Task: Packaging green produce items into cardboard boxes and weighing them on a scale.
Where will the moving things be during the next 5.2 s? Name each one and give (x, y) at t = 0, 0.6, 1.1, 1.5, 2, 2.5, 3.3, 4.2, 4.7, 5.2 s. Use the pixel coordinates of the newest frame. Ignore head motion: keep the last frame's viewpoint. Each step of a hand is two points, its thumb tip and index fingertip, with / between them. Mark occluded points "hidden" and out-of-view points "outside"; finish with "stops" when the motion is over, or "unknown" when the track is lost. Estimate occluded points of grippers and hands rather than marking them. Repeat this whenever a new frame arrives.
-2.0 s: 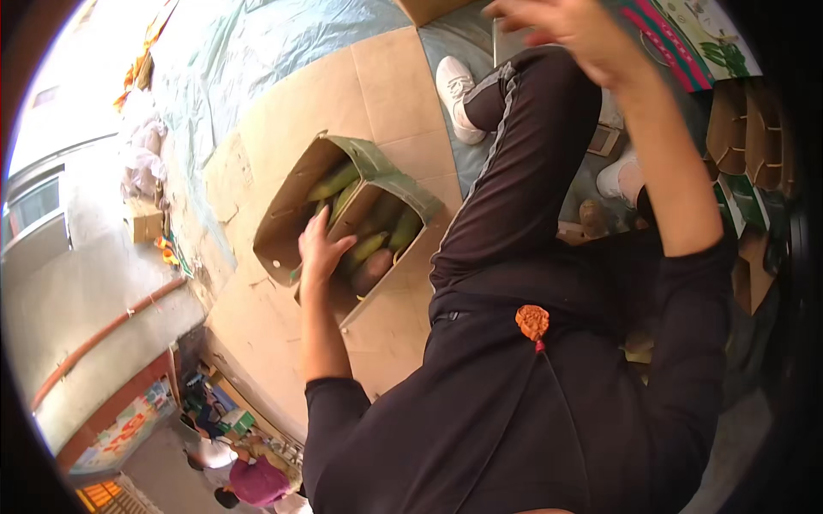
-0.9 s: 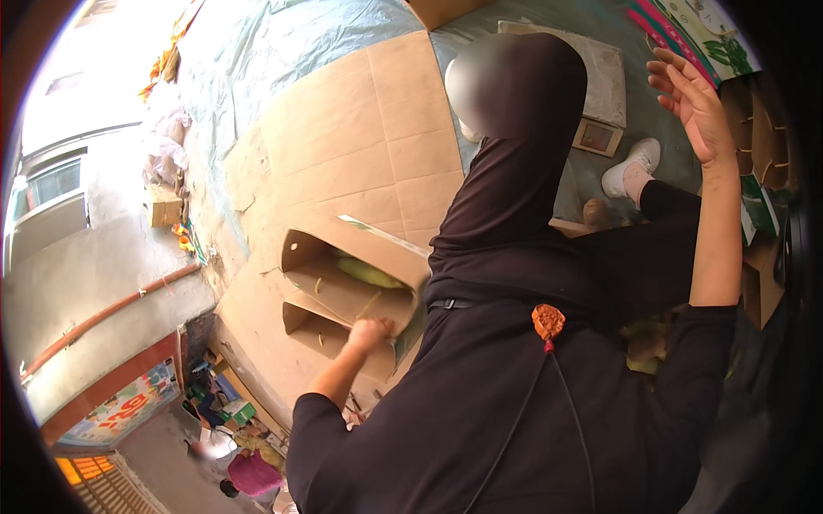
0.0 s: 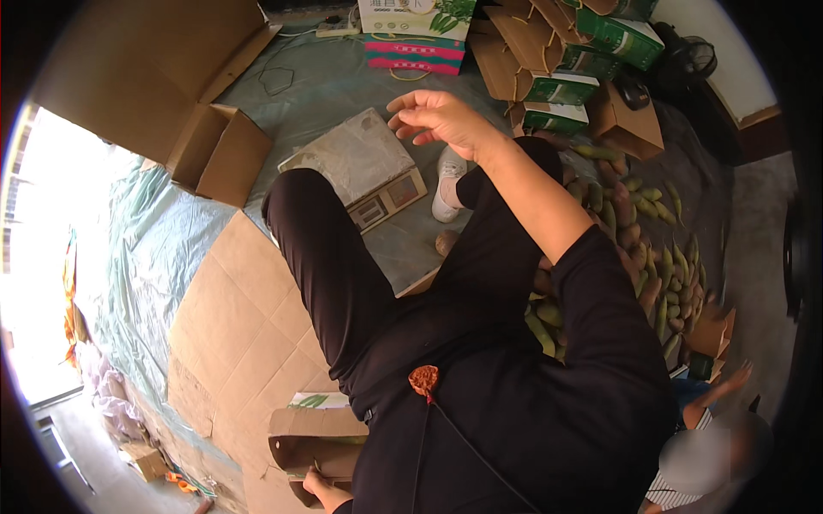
green carton with yellow rope handles: hidden outside outside outside outside outside outside (365, 124) (353, 140) (331, 140)
left hand: (312, 466)/(315, 465) (281, 438)/(278, 435) (216, 382)/(207, 377) (182, 297)/(174, 283) (298, 157)/(298, 140) (297, 155)/(297, 142) (328, 85)/(334, 40) (336, 186)/(337, 177) (341, 202)/(341, 197) (317, 186)/(315, 183)
right hand: (397, 113)/(387, 111) (389, 114)/(382, 114) (457, 87)/(449, 84) (539, 75)/(534, 70) (611, 2)/outside outside unknown

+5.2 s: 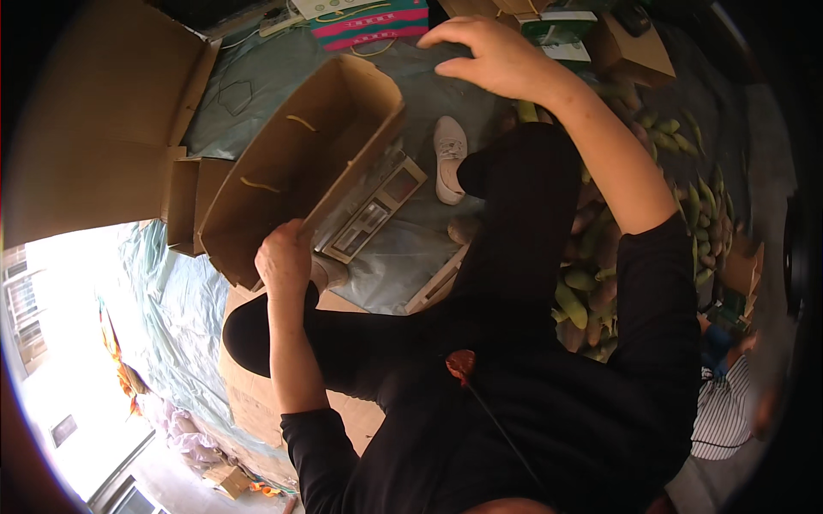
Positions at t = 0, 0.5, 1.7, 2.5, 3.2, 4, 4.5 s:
long green radish: (617, 144) (617, 144) (585, 148) (464, 54) hidden hidden hidden
right hand: (446, 65)/(428, 41) (578, 156)/(575, 140) (576, 167)/(597, 164) (519, 65)/(496, 35) (302, 202)/(297, 191) (622, 213)/(620, 199) (606, 253)/(596, 244)

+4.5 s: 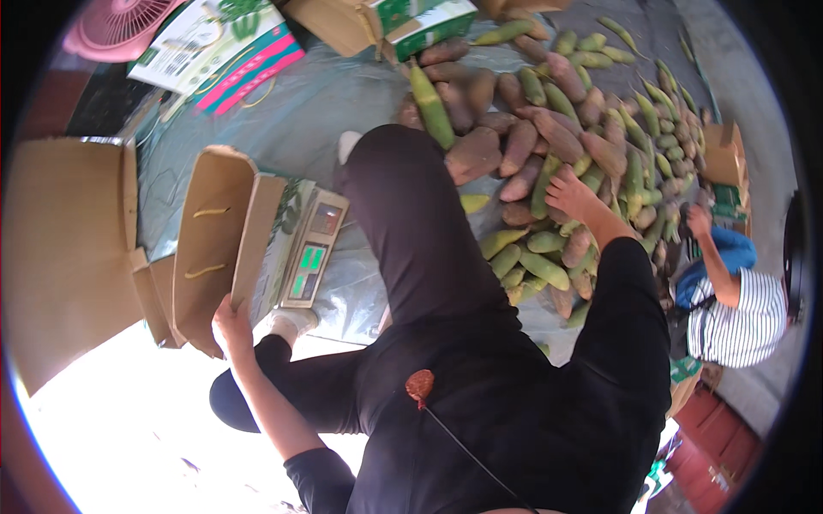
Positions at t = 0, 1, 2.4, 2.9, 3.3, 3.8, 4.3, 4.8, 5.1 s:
plump reddish-brown radish: (566, 199) (337, 61) (244, 265) stops
long reddish radish: (556, 132) (556, 132) (556, 132) (556, 132) (551, 117) (541, 119) (321, 31) (230, 258) hidden
left hand: (242, 303)/(238, 296) (257, 307)/(259, 295) (247, 303)/(243, 295) (242, 305)/(238, 300) (240, 306)/(236, 306) (245, 304)/(240, 297) stops
right hand: (564, 205)/(550, 199) (353, 97)/(328, 21) (247, 123)/(235, 99) (547, 126)/(556, 121) (560, 138)/(563, 129) (558, 150)/(569, 134) (388, 77)/(374, 29) (242, 249)/(228, 240) (251, 232)/(243, 221)

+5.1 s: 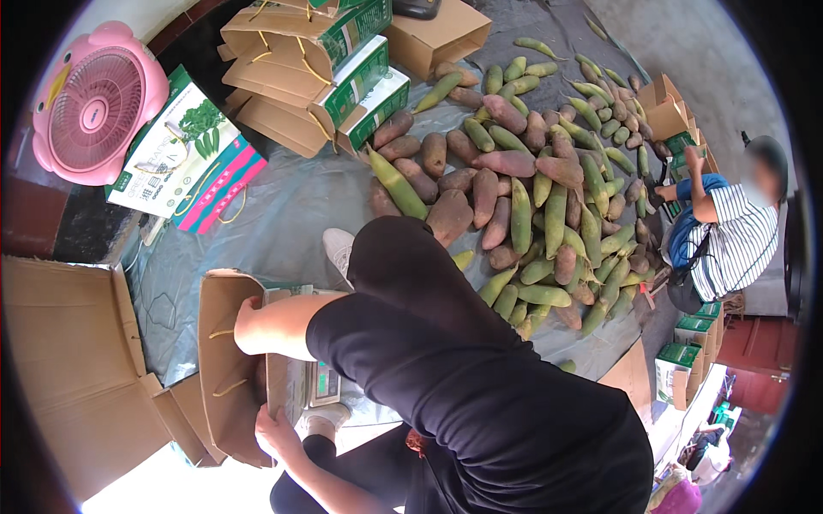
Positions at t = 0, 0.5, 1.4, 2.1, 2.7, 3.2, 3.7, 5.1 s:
long green radish: (521, 216) (521, 216) (521, 215) (509, 173) (193, 337) (249, 342) hidden hidden
right hand: (267, 343)/(255, 334) (207, 176)/(188, 144) (512, 226)/(531, 218) (504, 188)/(508, 177) (250, 309)/(202, 292) (244, 349)/(238, 340) (226, 335)/(215, 329) (544, 233)/(537, 231)

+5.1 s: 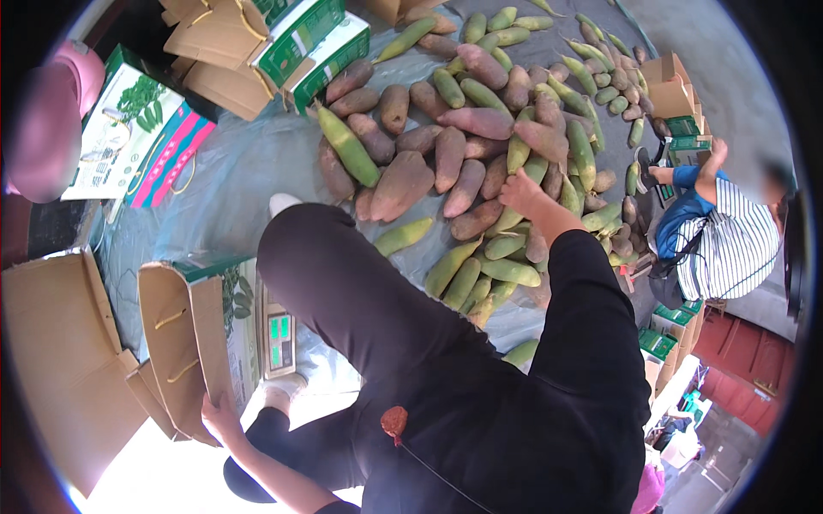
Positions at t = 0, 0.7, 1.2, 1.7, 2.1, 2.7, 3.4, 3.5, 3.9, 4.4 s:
pale green radish with root tail: (512, 216) (434, 222) (429, 194) (144, 172) (167, 374) hidden hidden hidden (210, 332) (210, 332)
slender green radish: (403, 236) (403, 236) (403, 236) (403, 236) (403, 236) (403, 236) (403, 236) (403, 236) (413, 238) (469, 240)
left hand: (222, 394)/(214, 388) (223, 392)/(216, 388) (232, 393)/(223, 384) (233, 391)/(229, 384) (229, 392)/(230, 386) (229, 388)/(220, 383) (226, 391)/(217, 386) (227, 388)/(218, 382) (231, 393)/(224, 386) (231, 390)/(230, 381)
right hand: (515, 203)/(507, 199) (436, 226)/(430, 214) (443, 212)/(435, 183) (169, 227)/(128, 171) (183, 361)/(154, 354) (184, 232)/(167, 198) (446, 251)/(446, 238) (438, 244)/(434, 227) (422, 243)/(410, 220) (445, 238)/(436, 211)

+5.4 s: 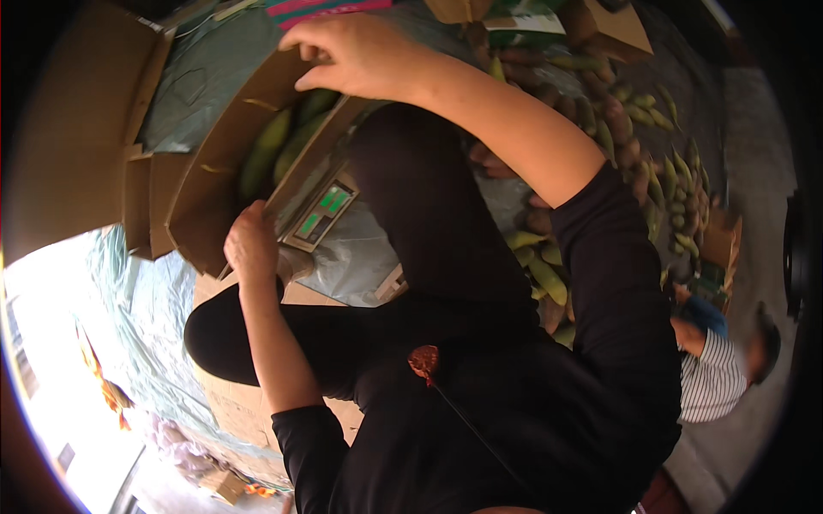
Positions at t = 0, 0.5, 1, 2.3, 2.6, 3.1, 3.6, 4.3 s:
tapered green radish: (502, 245) (502, 245) (496, 246) (395, 31) (265, 157) stops
left hand: (267, 218)/(263, 207) (261, 219)/(254, 209) (257, 220)/(251, 211) (267, 215)/(267, 203) (266, 215)/(265, 202) (271, 214)/(265, 198) (254, 203)/(240, 190) (260, 210)/(252, 199)
right hand: (313, 84)/(295, 49) (528, 232)/(529, 220) (512, 244)/(508, 236) (439, 52)/(433, 11) (316, 78)/(302, 33) (496, 181)/(494, 171) (487, 209)/(489, 199) (474, 207)/(474, 197)

